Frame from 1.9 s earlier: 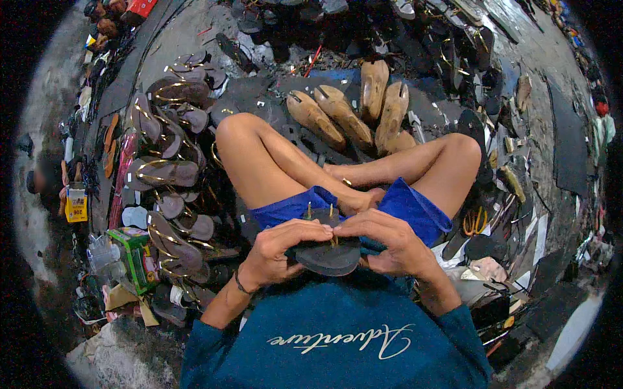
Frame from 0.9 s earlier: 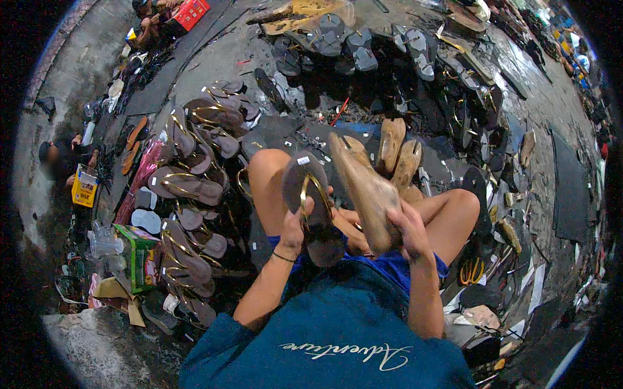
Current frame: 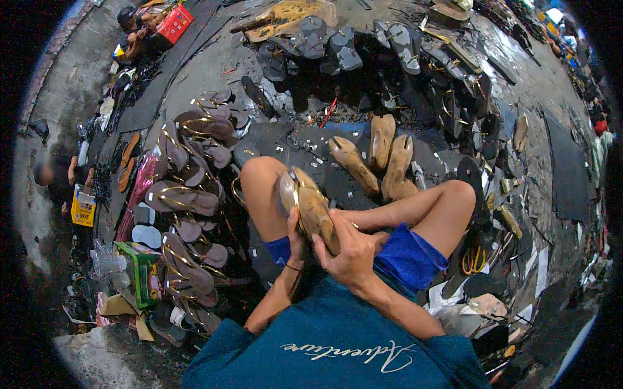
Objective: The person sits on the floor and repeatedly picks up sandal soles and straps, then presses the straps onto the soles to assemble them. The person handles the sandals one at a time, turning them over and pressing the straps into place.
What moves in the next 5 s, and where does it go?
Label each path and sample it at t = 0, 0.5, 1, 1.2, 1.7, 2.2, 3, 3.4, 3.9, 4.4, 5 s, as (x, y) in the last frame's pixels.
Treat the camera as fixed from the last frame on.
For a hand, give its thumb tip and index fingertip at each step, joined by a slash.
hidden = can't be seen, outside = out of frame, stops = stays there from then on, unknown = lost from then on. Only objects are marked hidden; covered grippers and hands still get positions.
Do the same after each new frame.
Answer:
brown flip-flop with gold straps: (296, 209) (331, 190) (292, 188) (319, 206) (272, 229) (323, 229) (365, 232) (376, 255) (439, 242) (400, 249) (348, 217)
wooden shoe last: (315, 212) (346, 195) (314, 195) (317, 221) (264, 259) (328, 249) (387, 244) (402, 270) (444, 266) (412, 275) (385, 242)
left hand: (289, 207)/(314, 194) (334, 210)/(324, 189) (301, 204)/(302, 190) (300, 225)/(305, 206) (311, 296)/(297, 232) (327, 331)/(300, 228) (351, 230)/(342, 220) (350, 280)/(348, 294) (341, 278)/(336, 287) (356, 290)/(361, 300) (327, 253)/(325, 229)
right hand: (319, 236)/(335, 209) (346, 203)/(357, 174) (328, 260)/(348, 212) (344, 250)/(345, 218) (365, 276)/(353, 285) (358, 285)/(354, 269) (402, 274)/(377, 234) (417, 297)/(384, 268) (442, 296)/(422, 253) (410, 313)/(396, 263) (332, 251)/(343, 223)

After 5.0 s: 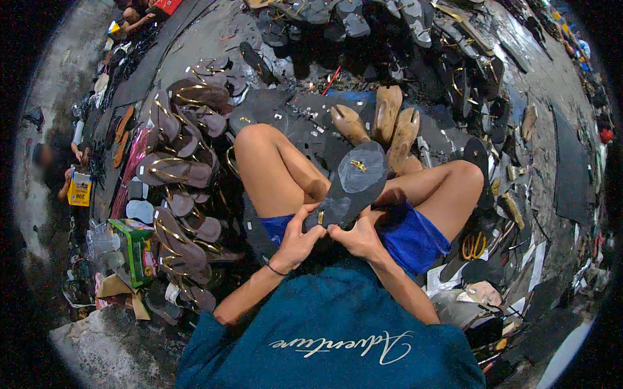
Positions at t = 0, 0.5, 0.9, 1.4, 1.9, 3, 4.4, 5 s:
brown flip-flop with gold straps: (349, 193) (352, 193) (302, 157) (282, 153) (349, 180) (274, 55) stops
brown flip-flop with gold straps: (256, 62) (256, 62) (256, 62) (256, 62) (256, 62) (256, 62) (335, 153) (329, 197)
wooden shoe last: (389, 225) (363, 191) (340, 162) (344, 152) (344, 145) stops
left hand: (326, 231)/(323, 204) (324, 223)/(326, 208) (275, 156)/(314, 132) (238, 121)/(289, 110) (335, 183)/(360, 178) (269, 63)/(249, 62) (325, 127)/(323, 112) (332, 210)/(332, 184)
right hand: (331, 228)/(343, 198) (332, 231)/(347, 195) (344, 214)/(370, 166) (356, 174)/(360, 153) (379, 136)/(376, 128) (355, 146)/(354, 142) (360, 163)/(355, 148) (346, 211)/(358, 201)

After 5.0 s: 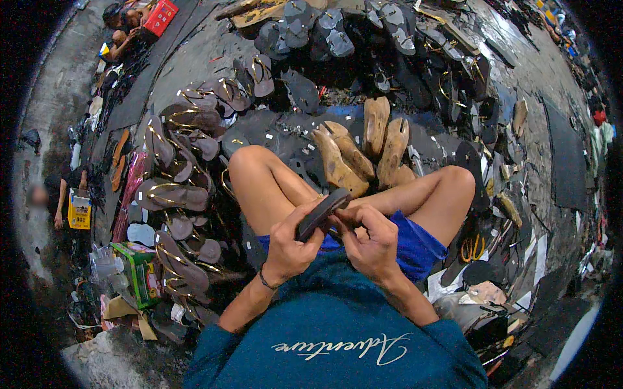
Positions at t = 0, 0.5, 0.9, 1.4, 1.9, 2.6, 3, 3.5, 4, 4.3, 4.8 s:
brown flip-flop with gold straps: (322, 215) (329, 274) (318, 243) (307, 225) (302, 194) (294, 206) (298, 205) (286, 211) (291, 179) (306, 181) (303, 176)
wooden shoe last: (393, 151) (393, 151) (393, 151) (393, 151) (393, 147) (319, 238) (318, 234) (291, 208) (299, 180) (315, 185) (316, 182)
left hand: (323, 229)/(321, 204) (322, 284)/(329, 261) (312, 247)/(312, 230) (320, 234)/(321, 206) (298, 190)/(303, 167) (261, 210)/(299, 192) (263, 208)/(300, 191) (259, 206)/(290, 189) (286, 199)/(291, 173) (317, 203)/(298, 173) (313, 192)/(292, 165)
right hand: (337, 229)/(348, 219) (360, 284)/(345, 262) (344, 265)/(343, 228) (367, 156)/(380, 144) (396, 155)/(403, 147) (335, 273)/(346, 234) (335, 266)/(344, 231) (302, 237)/(309, 204) (316, 227)/(327, 191) (336, 225)/(347, 189) (320, 259)/(343, 203)

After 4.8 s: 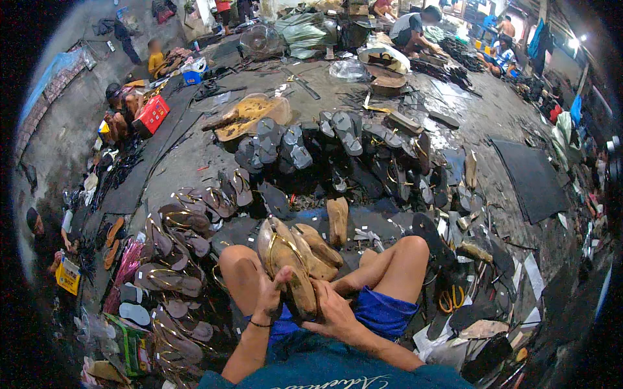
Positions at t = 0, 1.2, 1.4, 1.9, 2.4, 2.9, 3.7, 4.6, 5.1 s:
brown flip-flop with gold straps: (280, 267) (276, 271) (281, 266) (343, 310) (329, 313) (327, 299) (312, 295) (304, 273) (229, 207)
wooden shoe last: (289, 267) (285, 280) (289, 269) (360, 314) (356, 318) (354, 313) hidden (361, 220) (361, 220)
left hand: (288, 275)/(271, 258) (297, 311)/(263, 279) (317, 301)/(264, 261) (319, 317)/(321, 323) (307, 342)/(311, 352) (313, 338)/(320, 326) (297, 331)/(294, 311) (279, 248)/(312, 242) (227, 212)/(223, 209)
right hand: (299, 326)/(311, 280) (319, 312)/(321, 299) (312, 341)/(316, 285) (383, 329)/(351, 298) (375, 341)/(354, 313) (356, 347)/(350, 305) (302, 326)/(320, 292) (337, 242)/(339, 223) (294, 211)/(301, 202)

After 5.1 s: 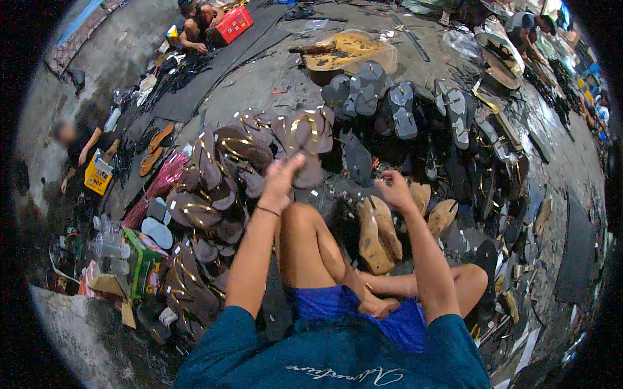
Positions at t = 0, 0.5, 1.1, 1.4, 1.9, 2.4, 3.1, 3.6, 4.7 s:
brown flip-flop with gold straps: (304, 149) (294, 137) stops
brown flip-flop with gold straps: (356, 159) (362, 180) (356, 343) (356, 331) (350, 296) (336, 267) (331, 262) (325, 286) (366, 302)
wooden shoe last: (419, 198) (419, 198) (419, 198) (419, 198) (419, 204) (424, 219) stops
wooden shoe last: (386, 228) (386, 228) (386, 228) (386, 228) (386, 228) (386, 228) (407, 260) (340, 288) (370, 293)
left hand: (304, 162)/(299, 154) (341, 221)/(343, 193) (350, 351)/(360, 331) (341, 335)/(345, 321) (356, 302)/(365, 282) (333, 252)/(348, 246) (329, 244)/(345, 239) (305, 268)/(347, 264) (350, 301)/(373, 268)
right hand: (376, 180)/(386, 171) (375, 201)/(380, 187) (374, 356)/(372, 338) (365, 338)/(369, 321) (416, 216)/(420, 213) (418, 233)/(429, 223) (417, 273)/(419, 260) (341, 315)/(360, 292) (375, 300)/(395, 269)

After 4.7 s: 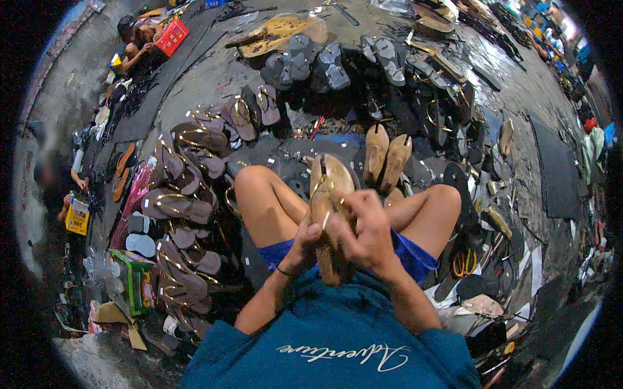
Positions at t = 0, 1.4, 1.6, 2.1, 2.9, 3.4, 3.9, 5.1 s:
brown flip-flop with gold straps: (326, 219) (314, 237) (317, 242) (290, 188) (371, 258) (368, 250) (364, 213) (309, 157)
wooden shoe last: (332, 216) (299, 251) (301, 262) (297, 198) (391, 270) (389, 267) hidden (339, 198)
left hand: (313, 224)/(333, 199) (270, 323)/(295, 256) (269, 335)/(295, 266) (319, 252)/(283, 191) (352, 278)/(344, 291) (337, 286)/(329, 303) (333, 260)/(342, 239) (281, 150)/(326, 145)
right hand: (339, 221)/(349, 187) (353, 263)/(347, 279) (348, 288)/(330, 289) (332, 272)/(349, 225) (421, 285)/(383, 257) (401, 300)/(371, 273) (363, 256)/(377, 217) (351, 237)/(368, 206)

